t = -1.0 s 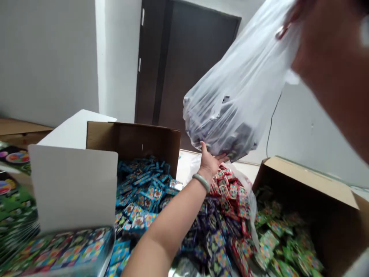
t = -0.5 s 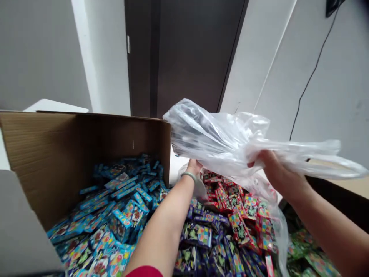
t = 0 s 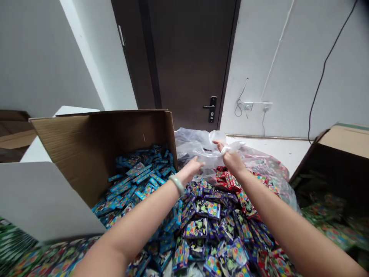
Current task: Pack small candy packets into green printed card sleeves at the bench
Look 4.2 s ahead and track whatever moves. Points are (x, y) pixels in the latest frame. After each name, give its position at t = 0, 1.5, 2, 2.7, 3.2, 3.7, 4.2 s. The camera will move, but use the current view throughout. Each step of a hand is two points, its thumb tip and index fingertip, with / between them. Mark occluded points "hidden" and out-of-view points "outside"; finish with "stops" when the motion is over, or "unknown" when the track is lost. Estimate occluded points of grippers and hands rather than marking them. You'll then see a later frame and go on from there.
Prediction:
translucent plastic bag of purple candy packets: (199, 148) (205, 141) (207, 143) (210, 160) (210, 151) stops
left hand: (202, 154)/(202, 153) (203, 94)/(203, 100) (216, 106)/(220, 110) (201, 164)/(201, 152) outside outside outside

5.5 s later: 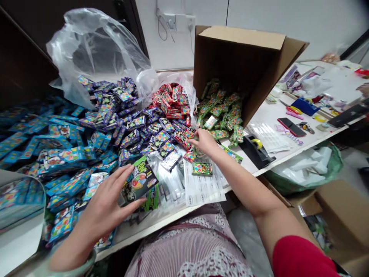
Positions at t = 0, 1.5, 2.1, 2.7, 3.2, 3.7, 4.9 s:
green and black printed card sleeve: (137, 182) (156, 189) (161, 190) (147, 188) (131, 189) (119, 198) (141, 202)
red candy packet: (191, 154) hidden hidden (191, 156) (170, 173) (164, 193) (158, 192)
left hand: (142, 197)/(135, 168) (157, 207)/(155, 175) (157, 210)/(154, 179) (148, 203)/(144, 176) (135, 204)/(125, 177) (123, 218)/(112, 187) (145, 220)/(139, 191)
right hand: (190, 140)/(195, 137) (184, 191)/(169, 170) (177, 204)/(166, 171) (190, 154)/(196, 148) (174, 178)/(182, 173) (172, 200)/(155, 187) (157, 211)/(152, 179)

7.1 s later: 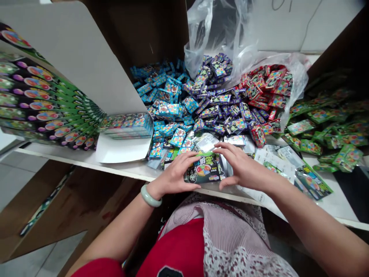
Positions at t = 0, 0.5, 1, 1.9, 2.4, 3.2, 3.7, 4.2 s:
green and black printed card sleeve: (205, 168) (170, 171) (148, 168) (176, 165) (198, 170) (222, 174) (228, 186) (227, 190)
blue candy packet: hidden hidden (188, 142) (206, 158) (219, 171) hidden hidden hidden
left hand: (200, 188)/(203, 158) (172, 188)/(169, 160) (154, 182)/(144, 159) (176, 180)/(176, 155) (192, 187)/(197, 159) (213, 165)/(210, 146) (219, 164)/(217, 155) (222, 161)/(219, 161)
right hand: (219, 188)/(213, 152) (199, 147)/(198, 143) (194, 142)/(195, 139) (212, 167)/(202, 146) (218, 182)/(208, 157) (241, 158)/(251, 137) (241, 165)/(240, 162) (237, 168)/(241, 167)

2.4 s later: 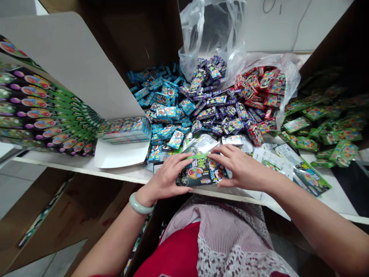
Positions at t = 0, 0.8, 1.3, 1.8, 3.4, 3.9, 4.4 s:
green and black printed card sleeve: (196, 172) (219, 174) (226, 185) (225, 189) (224, 187) (220, 184) (217, 182)
left hand: (191, 188)/(194, 161) (211, 166)/(207, 147) (217, 165)/(214, 155) (219, 161)/(216, 162) (219, 166)/(217, 162) unknown
right hand: (217, 182)/(205, 158) (237, 157)/(246, 136) (238, 164)/(237, 161) (234, 167)/(238, 167) (233, 170)/(230, 166) unknown

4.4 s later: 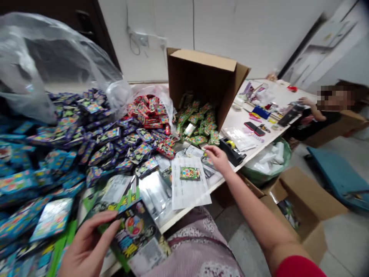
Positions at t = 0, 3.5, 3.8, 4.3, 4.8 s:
right hand: (205, 153)/(200, 151) (195, 159)/(196, 158) (197, 160)/(197, 159) stops

